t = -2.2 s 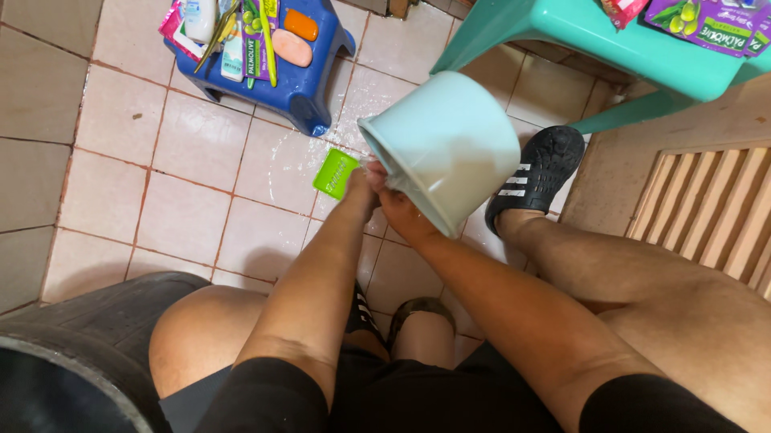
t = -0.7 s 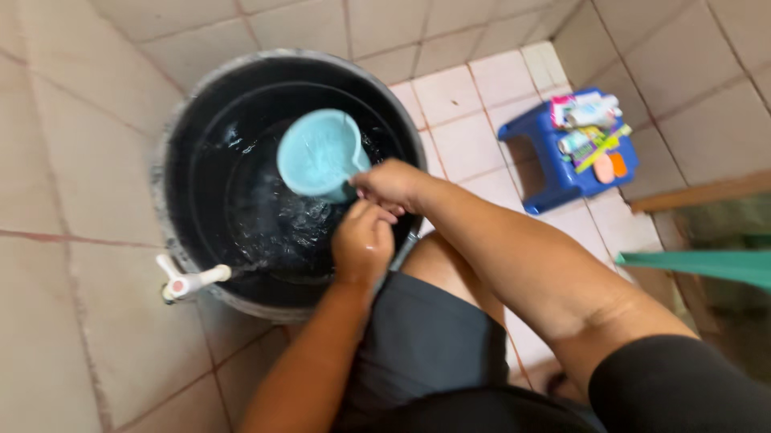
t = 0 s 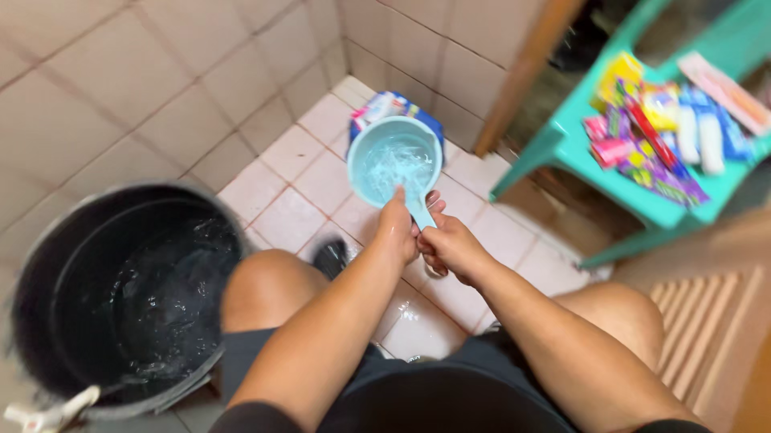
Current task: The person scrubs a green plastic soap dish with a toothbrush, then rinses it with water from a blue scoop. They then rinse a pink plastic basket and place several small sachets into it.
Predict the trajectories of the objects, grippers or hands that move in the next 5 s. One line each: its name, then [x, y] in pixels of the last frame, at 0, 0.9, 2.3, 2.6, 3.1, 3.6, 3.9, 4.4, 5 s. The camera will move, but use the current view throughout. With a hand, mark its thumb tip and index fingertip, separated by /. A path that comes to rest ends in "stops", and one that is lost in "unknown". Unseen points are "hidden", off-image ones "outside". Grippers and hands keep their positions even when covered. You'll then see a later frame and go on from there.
light blue water scoop: [395, 164] [504, 195] [536, 168] [541, 171] [489, 157] [134, 212] [179, 264] [118, 244] [426, 161]
pink perforated plastic basket: [434, 267] [433, 259] [454, 240] [456, 243] [437, 214] [297, 176] [272, 184] [299, 192] [414, 223]
left hand: [400, 187]/[431, 189] [446, 235]/[454, 240] [450, 225]/[443, 230] [458, 218]/[445, 217] [442, 202]/[439, 207] [298, 182]/[291, 196] [275, 177]/[291, 192] [314, 178]/[291, 189] [404, 194]/[389, 187]
right hand: [424, 232]/[419, 236] [445, 231]/[449, 238] [465, 207]/[467, 202] [470, 212]/[474, 206] [435, 215]/[439, 210] [241, 231]/[227, 211] [217, 273]/[221, 271] [183, 239]/[202, 254] [475, 217]/[468, 215]

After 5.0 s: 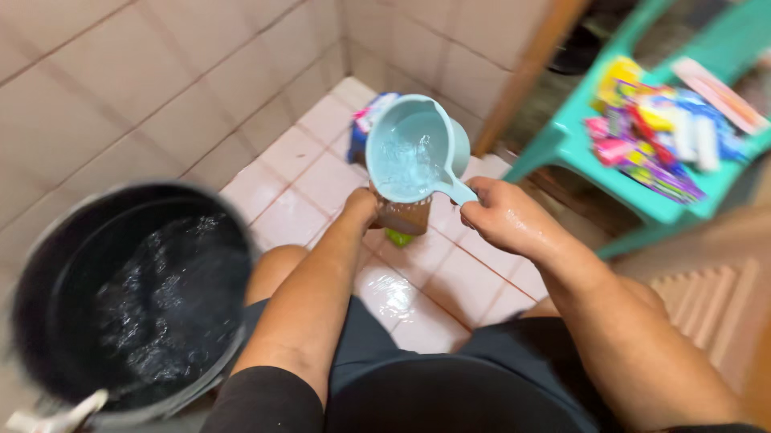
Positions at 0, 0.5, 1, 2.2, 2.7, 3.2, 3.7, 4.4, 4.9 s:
light blue water scoop: [416, 150] [537, 173] [570, 151] [573, 145] [589, 106] [521, 202] [512, 183] [519, 154] [516, 140]
pink perforated plastic basket: [405, 215] [462, 204] [506, 184] [514, 194] [539, 278] [539, 278] [505, 246] [522, 173] [533, 171]
left hand: [395, 189]/[380, 183] [458, 209]/[426, 183] [484, 185]/[458, 152] [492, 198]/[465, 159] [451, 184]/[442, 174] [457, 273]/[453, 278] [450, 299]/[445, 300] [439, 174]/[431, 197] [438, 197]/[441, 199]
right hand: [464, 204]/[457, 203] [573, 230]/[568, 225] [586, 218]/[582, 209] [584, 224]/[585, 207] [576, 192]/[581, 178] [535, 252]/[530, 256] [535, 246]/[527, 242] [495, 229]/[487, 216] [466, 203]/[472, 196]

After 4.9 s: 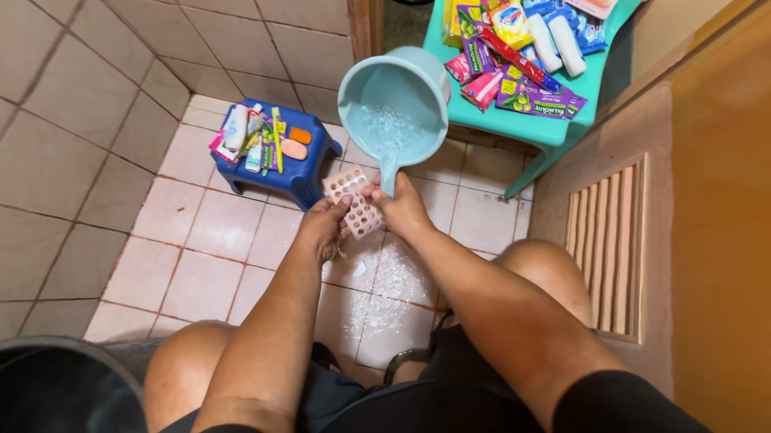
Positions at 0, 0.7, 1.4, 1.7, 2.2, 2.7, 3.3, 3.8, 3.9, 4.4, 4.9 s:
light blue water scoop: [394, 108] [410, 99] [440, 94] [390, 88] outside [85, 432] outside [239, 217] [304, 199] [382, 152] [364, 135]
pink perforated plastic basket: [354, 202] [382, 208] [403, 203] [382, 196] outside outside outside [166, 367] [197, 328] [328, 200] [332, 174]
left hand: [346, 196]/[352, 195] [371, 183]/[384, 186] [409, 194]/[409, 189] [386, 180]/[389, 185] [195, 285]/[197, 275] [168, 301]/[182, 279] [175, 289]/[174, 284] [285, 217]/[279, 212] [309, 211]/[300, 210] [364, 227]/[337, 196] [349, 206]/[333, 201]
right hand: [374, 193]/[377, 184] [378, 167]/[380, 183] [401, 158]/[401, 168] [396, 168]/[401, 165] [169, 313]/[138, 286] [160, 414]/[165, 407] [30, 409]/[47, 425] [358, 244]/[348, 234] [390, 237]/[386, 223] [435, 218]/[431, 200] [410, 209]/[399, 198]

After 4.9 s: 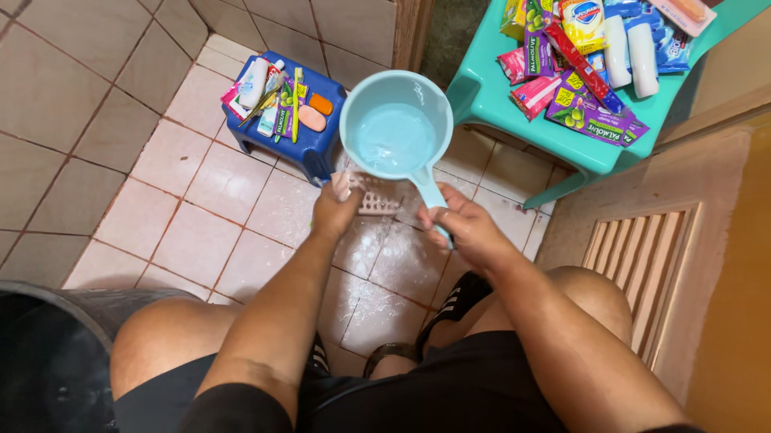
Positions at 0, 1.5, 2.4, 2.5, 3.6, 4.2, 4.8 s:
light blue water scoop: [396, 127] [426, 114] [350, 128] [329, 138] [53, 401] [53, 401] hidden
pink perforated plastic basket: [367, 195] [390, 195] [268, 204] [234, 222] [253, 254] [435, 218] [475, 198]
left hand: [362, 190]/[345, 181] [405, 209]/[376, 177] [287, 224]/[246, 191] [250, 233]/[200, 206] [243, 304]/[184, 243] [405, 195]/[392, 210] [443, 257]/[446, 157]
right hand: [429, 210]/[419, 196] [406, 187]/[408, 186] [382, 205]/[384, 178] [364, 219]/[362, 185] [314, 249]/[291, 210] [433, 252]/[452, 195] [474, 220]/[516, 181]

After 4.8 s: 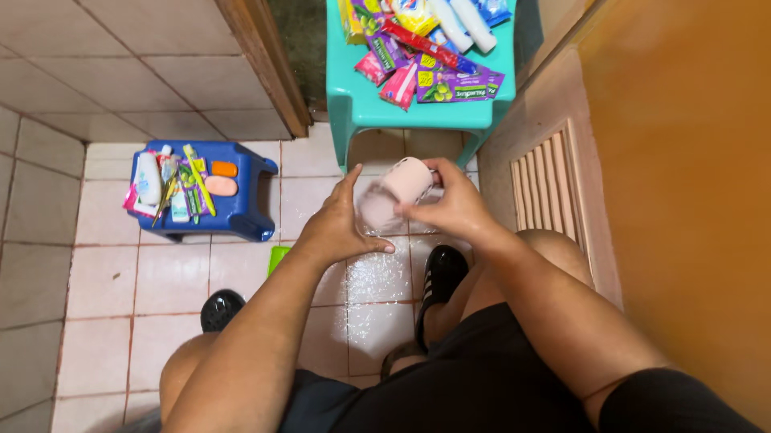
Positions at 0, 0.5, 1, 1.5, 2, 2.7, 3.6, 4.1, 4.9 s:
pink perforated plastic basket: [396, 192] [368, 190] [364, 203] [383, 215] [375, 211] [378, 177] [373, 199] [378, 220] [355, 264]
bunch of purple Palmolive sachets: [459, 83] [459, 83] [459, 83] [459, 83] [458, 82] [465, 97] [537, 42] [429, 116] [334, 194]
left hand: [391, 256]/[356, 167] [363, 224]/[340, 174] [361, 239]/[338, 189] [364, 224]/[366, 202] [362, 226]/[361, 196] [368, 210]/[350, 150] [375, 220]/[340, 169] [377, 246]/[334, 147] [358, 288]/[281, 187]
right hand: [403, 213]/[425, 164] [405, 219]/[422, 182] [473, 105]/[499, 95] [459, 96]/[483, 71] [474, 91]/[517, 61] [476, 99]/[481, 97] [554, 61]/[568, 58] [463, 107]/[471, 93] [359, 157]/[349, 140]

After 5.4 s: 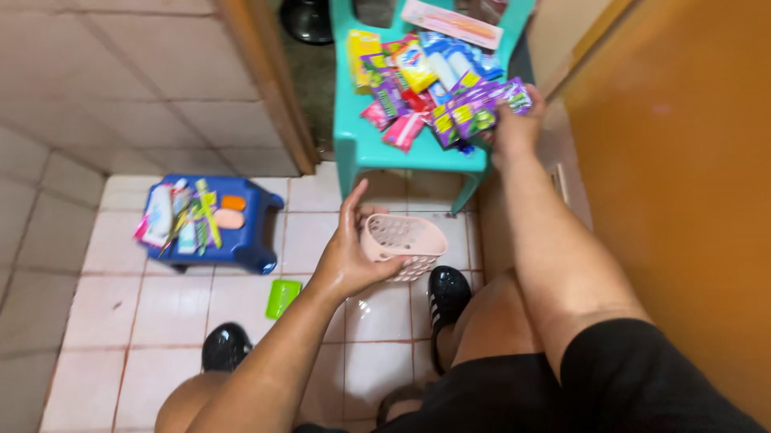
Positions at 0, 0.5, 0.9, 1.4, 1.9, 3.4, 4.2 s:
pink perforated plastic basket: [402, 245] [393, 225] [365, 214] [299, 238] [317, 288] [352, 206] [339, 201]
bunch of purple Palmolive sachets: [479, 111] [458, 112] [457, 107] [446, 123] stops
purple Palmolive sachet: hidden hidden hidden [386, 174] [353, 224] [378, 218] [366, 213]
left hand: [406, 261]/[361, 181] [393, 246]/[370, 192] [368, 242]/[337, 193] [299, 272]/[290, 236] [315, 308]/[307, 266] [340, 235]/[320, 184] [331, 230]/[305, 185]
right hand: [502, 95]/[514, 84] [499, 88]/[504, 84] [504, 84]/[514, 67] [389, 195]/[400, 170] [353, 236]/[350, 225] [435, 143]/[437, 119] [430, 169]/[431, 125]

